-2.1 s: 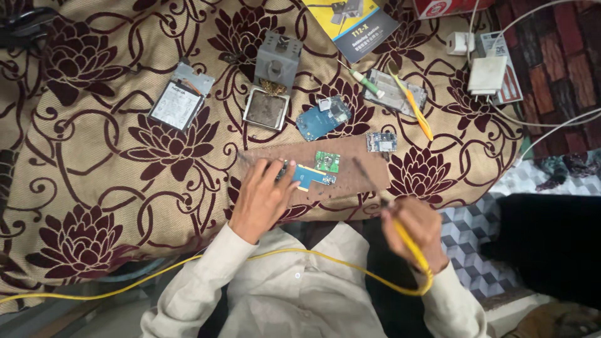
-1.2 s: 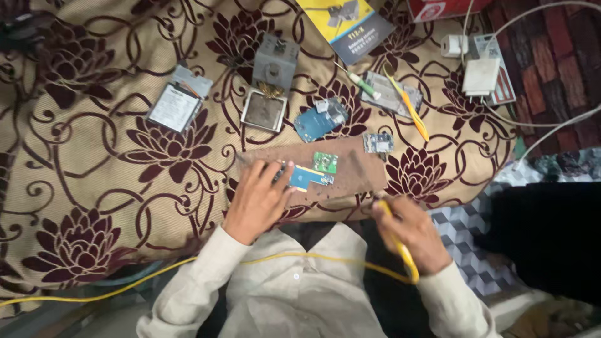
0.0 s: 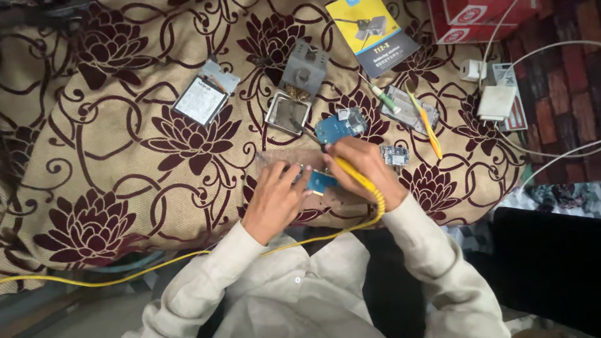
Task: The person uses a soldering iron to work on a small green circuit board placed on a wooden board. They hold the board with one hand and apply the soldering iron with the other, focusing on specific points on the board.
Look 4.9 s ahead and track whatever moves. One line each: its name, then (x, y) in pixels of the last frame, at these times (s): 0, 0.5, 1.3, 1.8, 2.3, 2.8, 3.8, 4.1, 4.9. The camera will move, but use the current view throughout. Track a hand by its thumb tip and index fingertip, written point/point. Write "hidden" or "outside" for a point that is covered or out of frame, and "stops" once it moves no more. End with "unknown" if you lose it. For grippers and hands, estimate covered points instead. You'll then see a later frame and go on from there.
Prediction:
yellow-handled soldering iron: (332, 155) (330, 143) (334, 134) (328, 145) (340, 129) (337, 129) (382, 226) (377, 227) (362, 230)
left hand: (310, 195)/(308, 168) (310, 195)/(308, 169) (308, 194)/(307, 168) (309, 194)/(307, 167) (309, 195)/(308, 168) (309, 195)/(308, 168) (311, 193)/(310, 170) (309, 193)/(311, 168) (296, 204)/(310, 167)
right hand: (326, 161)/(330, 155) (325, 144)/(336, 148) (324, 134)/(333, 137) (325, 147)/(331, 147) (331, 125)/(338, 127) (327, 126)/(335, 127) (384, 230)/(389, 226) (378, 230)/(382, 232) (360, 232)/(364, 232)

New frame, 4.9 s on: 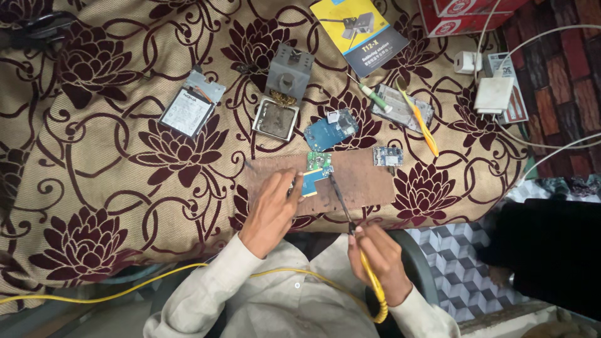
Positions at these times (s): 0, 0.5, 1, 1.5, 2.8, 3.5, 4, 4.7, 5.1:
yellow-handled soldering iron: (355, 235) (362, 230) (353, 231) (372, 236) (364, 230) (366, 236) (358, 238) (352, 234) (357, 230)
right hand: (353, 237)/(356, 237) (358, 231)/(362, 236) (349, 230)/(355, 232) (377, 234)/(377, 231) (362, 231)/(368, 232) (367, 237)/(371, 237) (357, 237)/(362, 241) (350, 236)/(354, 233) (355, 231)/(359, 230)

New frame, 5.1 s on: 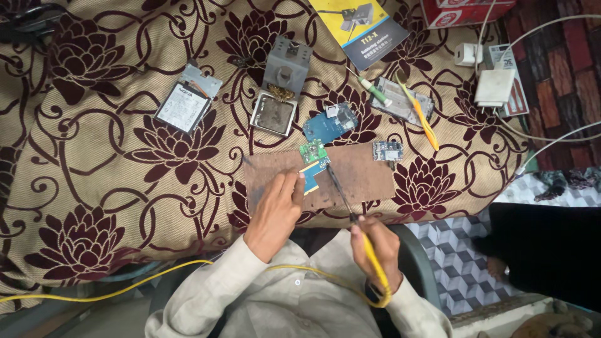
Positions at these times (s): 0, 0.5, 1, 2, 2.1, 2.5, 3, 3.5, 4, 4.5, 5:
yellow-handled soldering iron: (357, 224) (365, 221) (361, 241) (358, 238) (358, 237) (357, 243) (372, 250) (368, 256) (366, 254) (365, 253) (372, 249)
narrow blue circuit board with gold edges: (308, 178) (307, 179) (306, 186) (309, 186) (311, 187) (310, 189) (313, 196) stops
left hand: (292, 205)/(297, 173) (286, 208)/(301, 173) (298, 213)/(306, 184) (300, 213)/(308, 183) (302, 213)/(310, 182) (296, 211)/(308, 182) (311, 217)/(313, 190) (303, 214)/(314, 193) stops
right hand: (355, 226)/(359, 224) (368, 219)/(368, 225) (361, 243)/(368, 249) (358, 241)/(362, 249) (358, 239)/(363, 248) (356, 244)/(359, 240) (373, 248)/(376, 246) (369, 256)/(374, 261) (369, 256)/(371, 256) (369, 254)/(370, 256) (375, 252)/(375, 253)

